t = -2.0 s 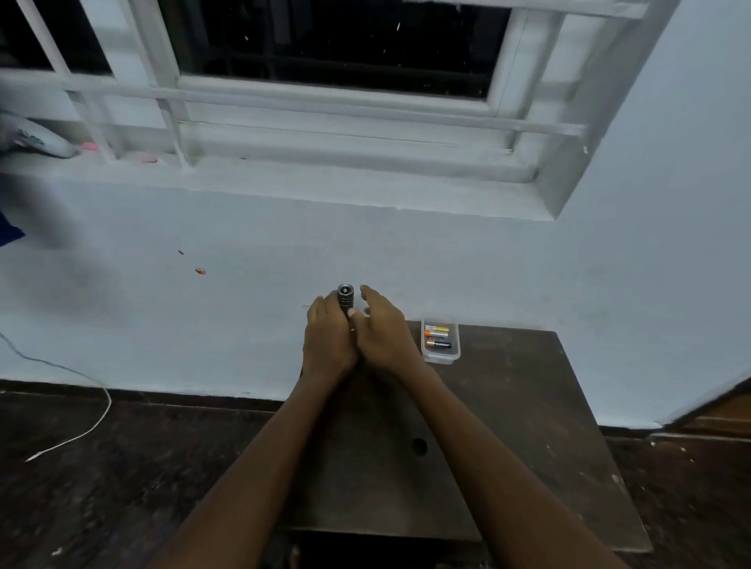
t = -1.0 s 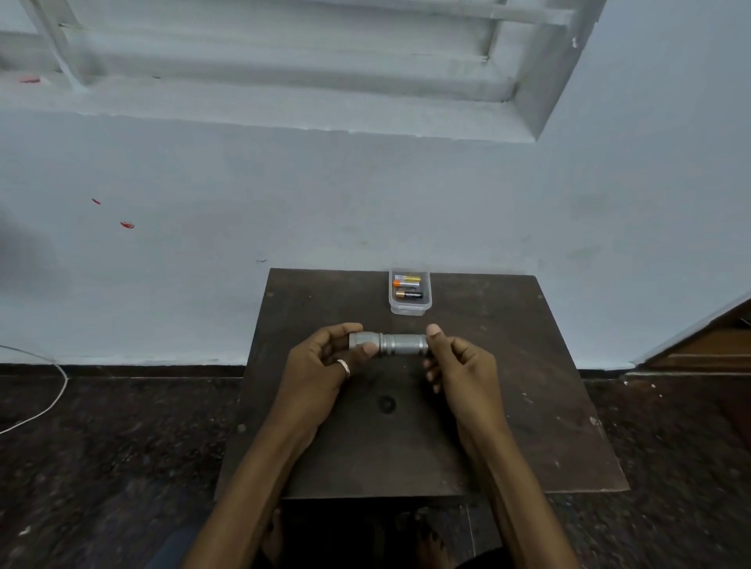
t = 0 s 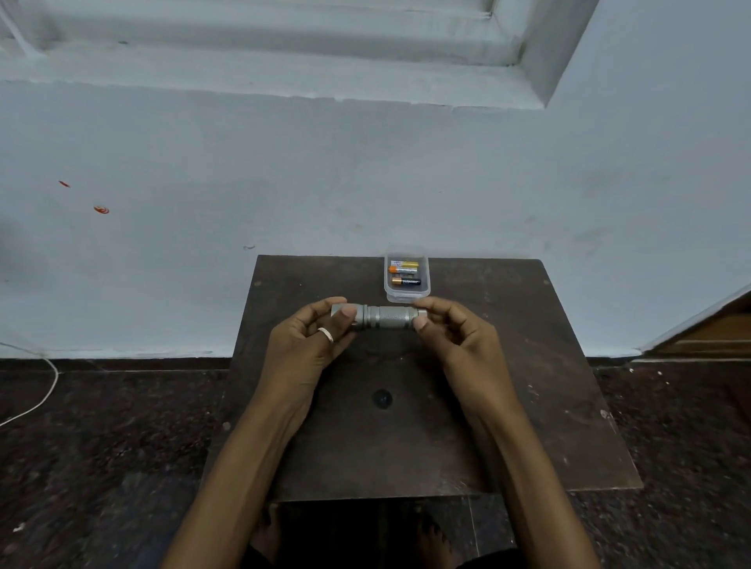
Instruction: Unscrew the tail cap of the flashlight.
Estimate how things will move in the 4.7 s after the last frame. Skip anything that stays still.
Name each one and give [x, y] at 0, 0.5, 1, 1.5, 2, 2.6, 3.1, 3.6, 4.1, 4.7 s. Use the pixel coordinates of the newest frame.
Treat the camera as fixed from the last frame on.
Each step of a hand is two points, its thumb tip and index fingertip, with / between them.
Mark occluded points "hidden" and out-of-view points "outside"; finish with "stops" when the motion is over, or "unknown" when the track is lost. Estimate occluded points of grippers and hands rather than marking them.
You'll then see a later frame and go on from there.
left hand: [350, 309]/[348, 298] [347, 309]/[347, 298] [344, 306]/[344, 295] [341, 306]/[341, 295] [343, 307]/[343, 296] [345, 306]/[346, 297] [345, 306]/[346, 297] [344, 307]/[346, 297] [343, 308]/[345, 297] [336, 303]/[338, 295]
right hand: [418, 321]/[414, 303] [418, 324]/[414, 307] [416, 325]/[412, 306] [413, 328]/[412, 306] [416, 323]/[413, 309] [419, 312]/[409, 321] [421, 312]/[410, 319] [419, 320]/[412, 315] [419, 316]/[412, 310] [424, 337]/[421, 308]

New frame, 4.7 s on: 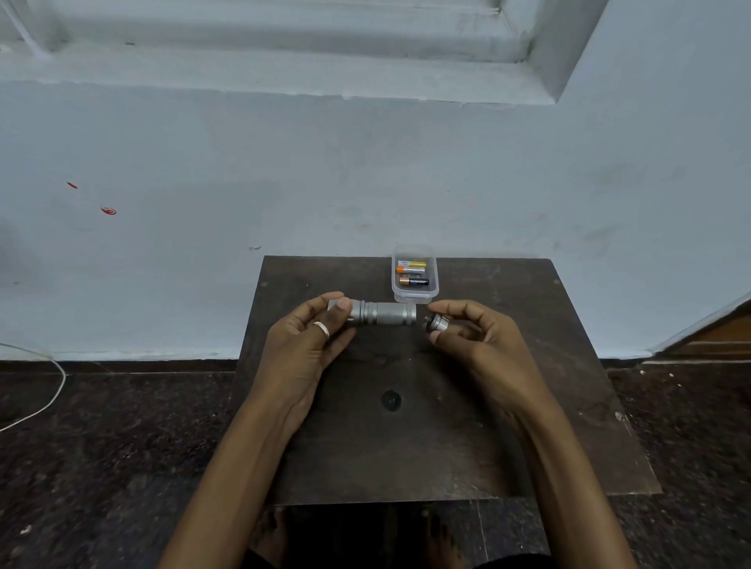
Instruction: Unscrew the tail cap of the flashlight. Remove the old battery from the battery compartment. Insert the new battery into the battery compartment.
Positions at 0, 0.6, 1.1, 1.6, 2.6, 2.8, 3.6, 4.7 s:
silver flashlight body: [373, 312] [367, 308] [374, 302] [373, 307] [321, 310] stops
silver tail cap: [438, 323] [438, 343] hidden hidden [436, 347] stops
black battery holder: hidden hidden hidden hidden [450, 285] [438, 290] [425, 311] [402, 316]
red battery: hidden hidden hidden hidden [448, 284] [434, 293] [425, 313] [405, 318]
left hand: [343, 303]/[345, 295] [337, 300]/[341, 293] [344, 294]/[336, 269] [363, 321]/[353, 277] [353, 336]/[321, 302] [347, 300]/[283, 260] [405, 309]/[429, 321] [395, 315]/[412, 330]
right hand: [433, 338]/[430, 308] [426, 360]/[435, 333] [416, 317]/[403, 306] [424, 315]/[416, 297] [469, 287]/[468, 271] [455, 295]/[457, 273] [443, 292]/[442, 292] [400, 336]/[410, 297]

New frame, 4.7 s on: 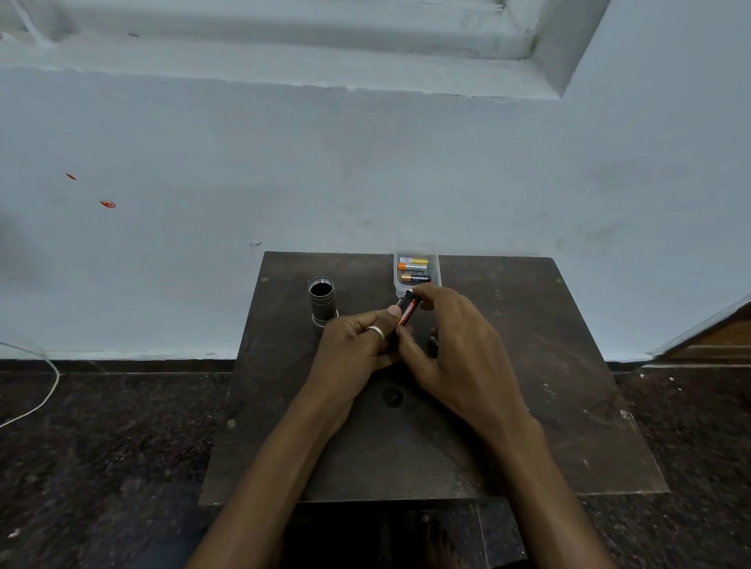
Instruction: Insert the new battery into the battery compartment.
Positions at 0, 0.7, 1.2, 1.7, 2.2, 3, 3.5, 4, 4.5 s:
right hand: [403, 330]/[413, 290] [406, 332]/[420, 289] [410, 334]/[412, 296] [406, 321]/[398, 299] [474, 297]/[480, 323] [399, 326]/[415, 292] [397, 331]/[412, 294] [398, 332]/[420, 281] [395, 336]/[414, 296]

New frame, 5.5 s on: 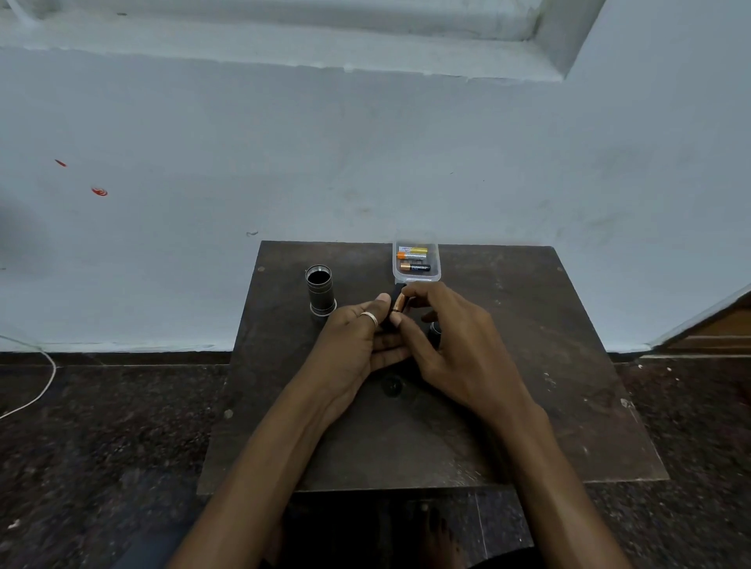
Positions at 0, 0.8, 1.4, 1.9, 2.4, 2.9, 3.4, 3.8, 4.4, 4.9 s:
copper-colored battery: [400, 303] [423, 279] [443, 303] [458, 322] stops
copper-colored battery: hidden hidden hidden hidden [402, 300] [401, 301] [403, 304] [408, 296] [480, 307] [470, 322]
right hand: [398, 317]/[402, 295] [444, 276]/[433, 275] [470, 298]/[478, 314] [466, 275]/[464, 295] [392, 322]/[408, 272] [390, 322]/[411, 282] [395, 327]/[414, 286] [396, 306]/[414, 292] [475, 307]/[482, 304] [473, 296]/[473, 300]

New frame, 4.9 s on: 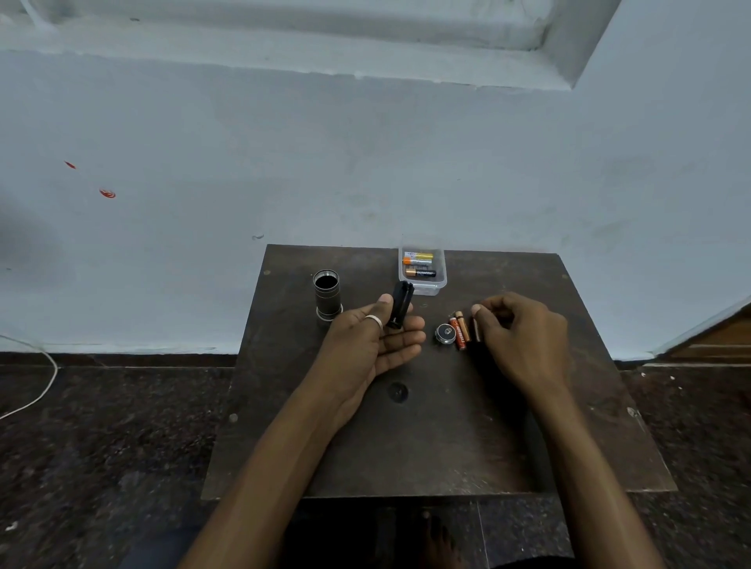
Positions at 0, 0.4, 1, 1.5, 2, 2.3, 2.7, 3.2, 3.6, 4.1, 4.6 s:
black and copper battery: [420, 273] [420, 273] [418, 241] [406, 292] [398, 294] [395, 302] [399, 301] [404, 294] hidden hidden hidden
orange and silver battery: [418, 262] [418, 262] [418, 262] [418, 262] [418, 262] [418, 262] [418, 262] [418, 262] [418, 262] [427, 254] [440, 243]
left hand: [388, 295]/[415, 310] [387, 297]/[414, 311] [383, 295]/[411, 310] [385, 298]/[410, 308] [382, 295]/[405, 309] [381, 294]/[408, 308] [387, 291]/[414, 306] [403, 302]/[419, 298] [395, 301]/[413, 308] [390, 299]/[411, 307] [388, 297]/[412, 304]
right hand: [480, 302]/[479, 306] [440, 267]/[435, 262] [421, 238]/[413, 226] [423, 281]/[423, 276] [392, 305]/[402, 278] [390, 330]/[403, 279] [394, 323]/[404, 276] [401, 327]/[415, 267] [440, 260]/[435, 250] [416, 252]/[415, 255] [439, 241]/[440, 232]

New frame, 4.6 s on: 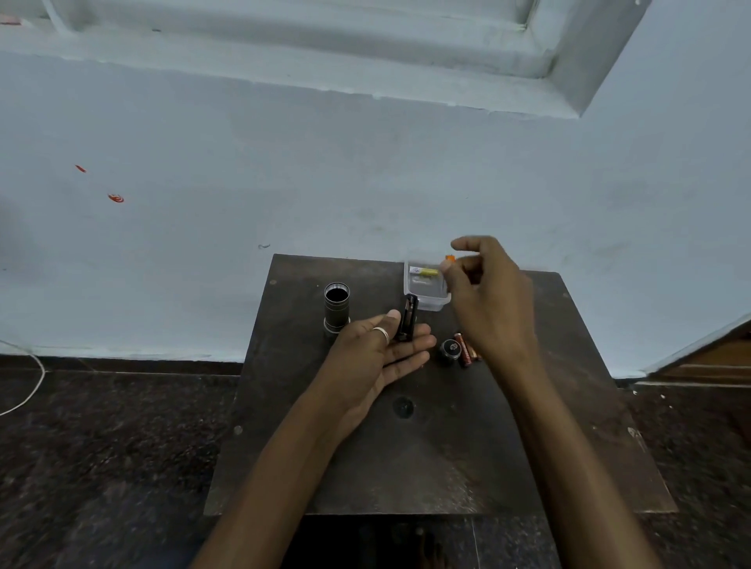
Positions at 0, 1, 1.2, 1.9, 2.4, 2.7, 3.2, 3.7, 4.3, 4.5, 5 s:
orange and silver battery: [449, 260] [415, 314] [416, 313] [406, 310] [401, 316] [398, 319] hidden hidden hidden hidden hidden
yellow and silver battery: [424, 271] [424, 271] [424, 271] [424, 271] [424, 271] [424, 271] [430, 257] [437, 241] [427, 308] [410, 313] [406, 322]
right hand: [450, 258]/[451, 249] [407, 331]/[431, 290] [407, 335]/[424, 297] [403, 347]/[415, 290] [409, 342]/[421, 278] [433, 299]/[438, 275] [423, 271]/[425, 268] [440, 239]/[439, 237] [429, 314]/[435, 299] [414, 318]/[417, 321] [404, 337]/[402, 326]

